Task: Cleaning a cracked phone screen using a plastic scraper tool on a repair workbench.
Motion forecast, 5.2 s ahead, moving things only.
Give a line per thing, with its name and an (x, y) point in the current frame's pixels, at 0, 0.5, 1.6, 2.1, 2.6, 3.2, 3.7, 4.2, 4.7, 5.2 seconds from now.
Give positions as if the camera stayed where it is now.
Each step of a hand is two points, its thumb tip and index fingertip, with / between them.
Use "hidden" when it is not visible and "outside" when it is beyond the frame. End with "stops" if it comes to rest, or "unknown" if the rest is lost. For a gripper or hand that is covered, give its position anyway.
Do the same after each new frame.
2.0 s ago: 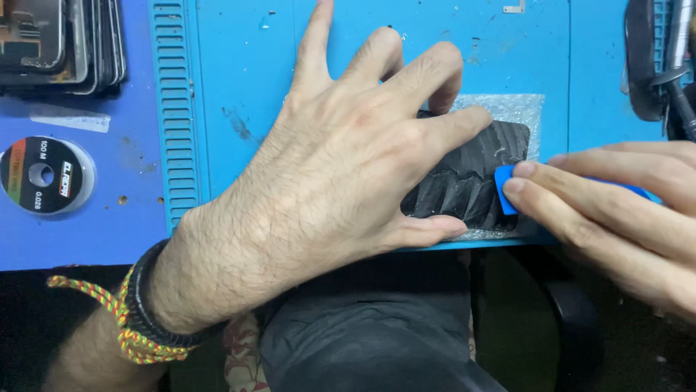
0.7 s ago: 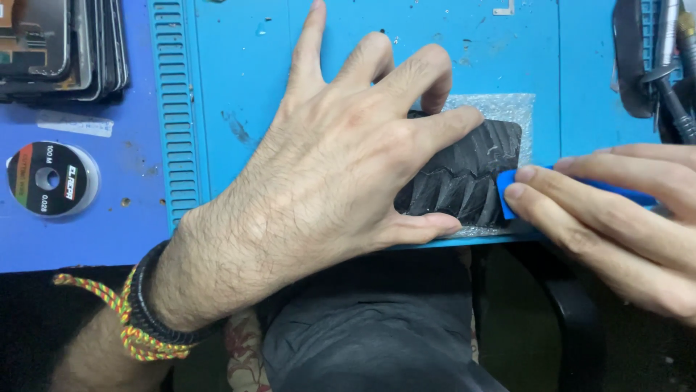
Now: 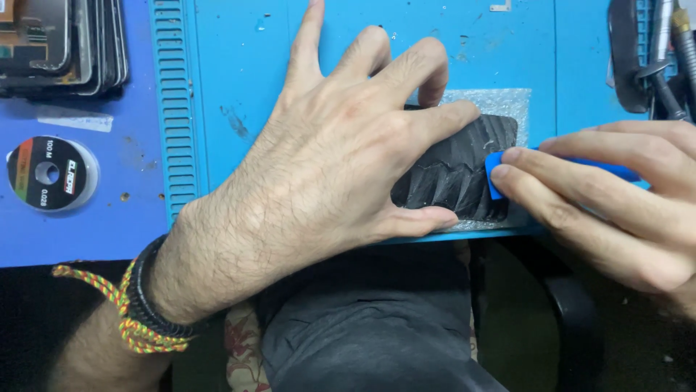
left hand: (448, 229)/(468, 112) (446, 226)/(464, 111) (439, 224)/(461, 107) (437, 222)/(457, 110) (439, 223)/(459, 106) (441, 226)/(460, 109) (440, 224)/(463, 109) (441, 221)/(464, 105) (440, 223)/(460, 110) (440, 226)/(453, 108)
right hand: (555, 218)/(498, 166) (553, 214)/(492, 168) (559, 222)/(495, 174) (555, 227)/(494, 171) (555, 224)/(493, 169) (559, 222)/(496, 175) (562, 222)/(500, 176) (564, 217)/(500, 172) (571, 222)/(499, 173) (568, 214)/(499, 171)

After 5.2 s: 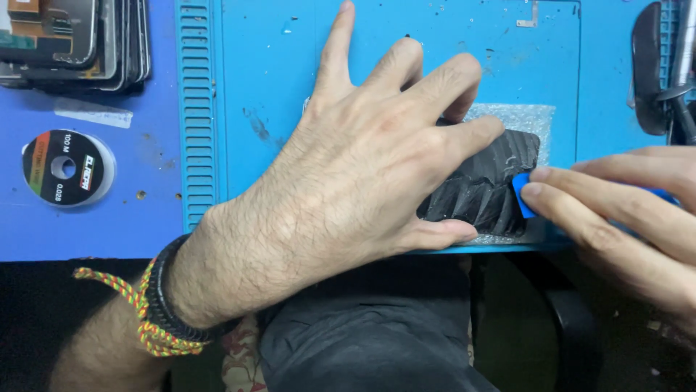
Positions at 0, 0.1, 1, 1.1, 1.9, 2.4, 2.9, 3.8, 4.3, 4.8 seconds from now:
blue plastic scraper: (520, 194) (518, 192) (517, 187) (521, 193) (549, 194) (528, 188) stops
left hand: (462, 240)/(484, 125) (464, 238)/(485, 126) (464, 238)/(494, 121) (461, 238)/(490, 125) (470, 240)/(502, 124) (466, 239)/(499, 121) (464, 238)/(498, 122) (463, 239)/(494, 124) (460, 238)/(485, 126) (465, 238)/(497, 121)
right hand: (586, 234)/(521, 187) (584, 230)/(519, 183) (586, 227)/(523, 182) (585, 239)/(520, 191) (611, 214)/(567, 186) (596, 235)/(532, 182) (602, 235)/(537, 186) (589, 230)/(526, 184) (598, 243)/(531, 190) (597, 237)/(533, 185)

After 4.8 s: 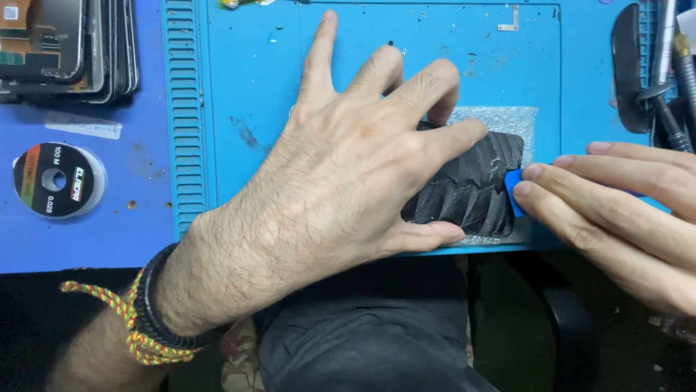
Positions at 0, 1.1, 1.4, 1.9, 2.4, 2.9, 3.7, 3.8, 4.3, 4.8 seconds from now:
blue plastic scraper: (512, 192) (515, 192) (510, 186) (510, 187) (509, 189) (508, 188) (503, 192) (493, 183) stops
left hand: (449, 240)/(475, 124) (454, 240)/(482, 127) (454, 240)/(480, 127) (454, 240)/(478, 127) (448, 239)/(475, 127) (449, 241)/(473, 127) (449, 241)/(464, 133) stops
right hand: (579, 235)/(515, 185) (583, 236)/(521, 191) (568, 221)/(517, 181) (572, 222)/(518, 184) (576, 223)/(515, 188) (572, 226)/(513, 184) (568, 228)/(510, 185) (550, 224)/(496, 175) (560, 231)/(501, 180) (552, 228)/(497, 177)

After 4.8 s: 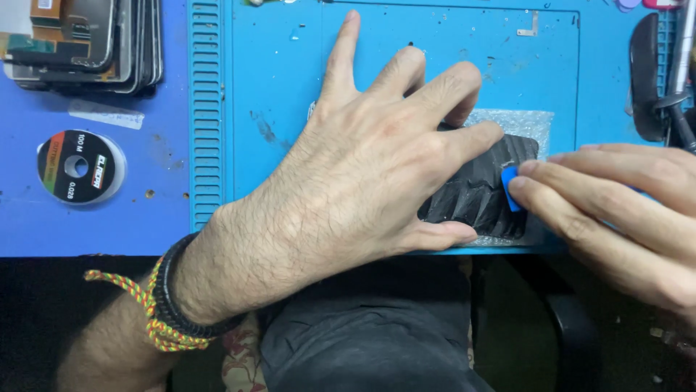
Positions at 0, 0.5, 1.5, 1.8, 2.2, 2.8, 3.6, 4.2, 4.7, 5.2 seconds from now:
blue plastic scraper: (508, 186) (510, 190) (508, 186) (507, 179) (511, 194) (539, 194) (517, 195) (514, 182) stops
left hand: (463, 236)/(485, 129) (464, 238)/(489, 129) (463, 239)/(487, 128) (461, 238)/(482, 133) (462, 242)/(484, 132) (461, 240)/(490, 125) (462, 237)/(495, 122) (466, 240)/(499, 125) stops
right hand: (565, 231)/(513, 178) (579, 237)/(519, 177) (565, 234)/(518, 177) (560, 215)/(517, 169) (565, 236)/(519, 190) (589, 229)/(551, 183) (578, 231)/(522, 186) (571, 237)/(523, 176) (566, 235)/(524, 179) (574, 233)/(524, 183)

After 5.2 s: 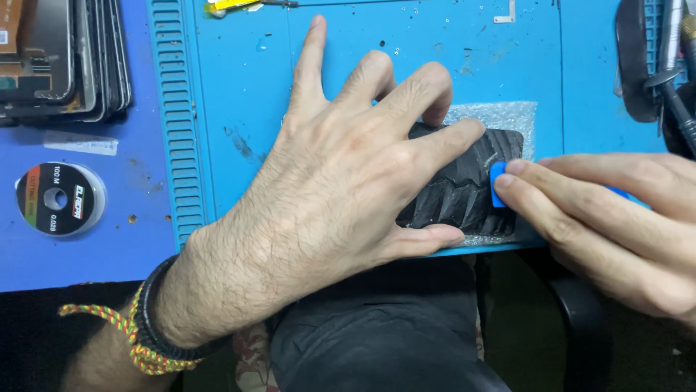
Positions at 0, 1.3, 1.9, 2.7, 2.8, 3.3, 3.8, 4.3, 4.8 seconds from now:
blue plastic scraper: (496, 182) (494, 177) (492, 167) (494, 170) (499, 177) (498, 179) (503, 179) stops
left hand: (452, 247)/(472, 125) (447, 244)/(471, 122) (446, 241)/(468, 125) (446, 243)/(465, 123) (445, 243)/(462, 127) (447, 244)/(460, 125) (448, 245)/(460, 126) (447, 246)/(464, 126) (443, 245)/(457, 128)
right hand: (560, 227)/(504, 180) (557, 217)/(503, 173) (558, 200)/(501, 160) (563, 214)/(503, 161) (567, 225)/(503, 167) (569, 216)/(500, 168) (575, 212)/(503, 171) (570, 228)/(498, 178) (571, 218)/(503, 177)

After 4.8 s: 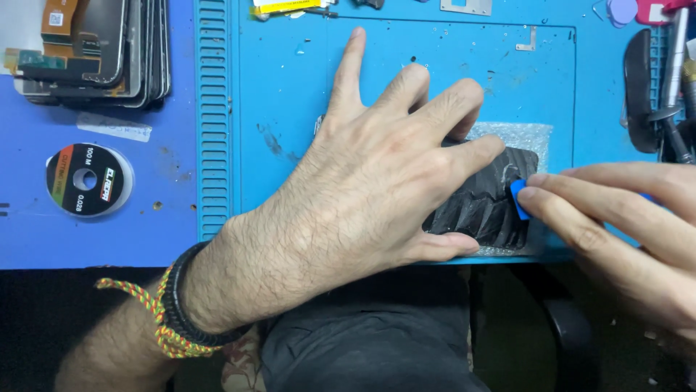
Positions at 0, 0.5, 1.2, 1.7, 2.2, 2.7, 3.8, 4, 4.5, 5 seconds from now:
blue plastic scraper: (518, 198) (513, 198) (510, 188) (546, 202) (515, 196) (512, 196) (520, 204) (514, 196) stops
left hand: (463, 251)/(486, 143) (465, 250)/(486, 145) (465, 250)/(489, 142) (466, 249)/(499, 139) (466, 251)/(496, 139) (464, 251)/(499, 139) stops
right hand: (581, 234)/(522, 192) (584, 242)/(521, 188) (562, 217)/(520, 177) (598, 239)/(553, 197) (568, 242)/(522, 188) (580, 243)/(519, 189) (581, 249)/(526, 196) (572, 237)/(524, 192) (575, 238)/(524, 188) (570, 229)/(526, 184)

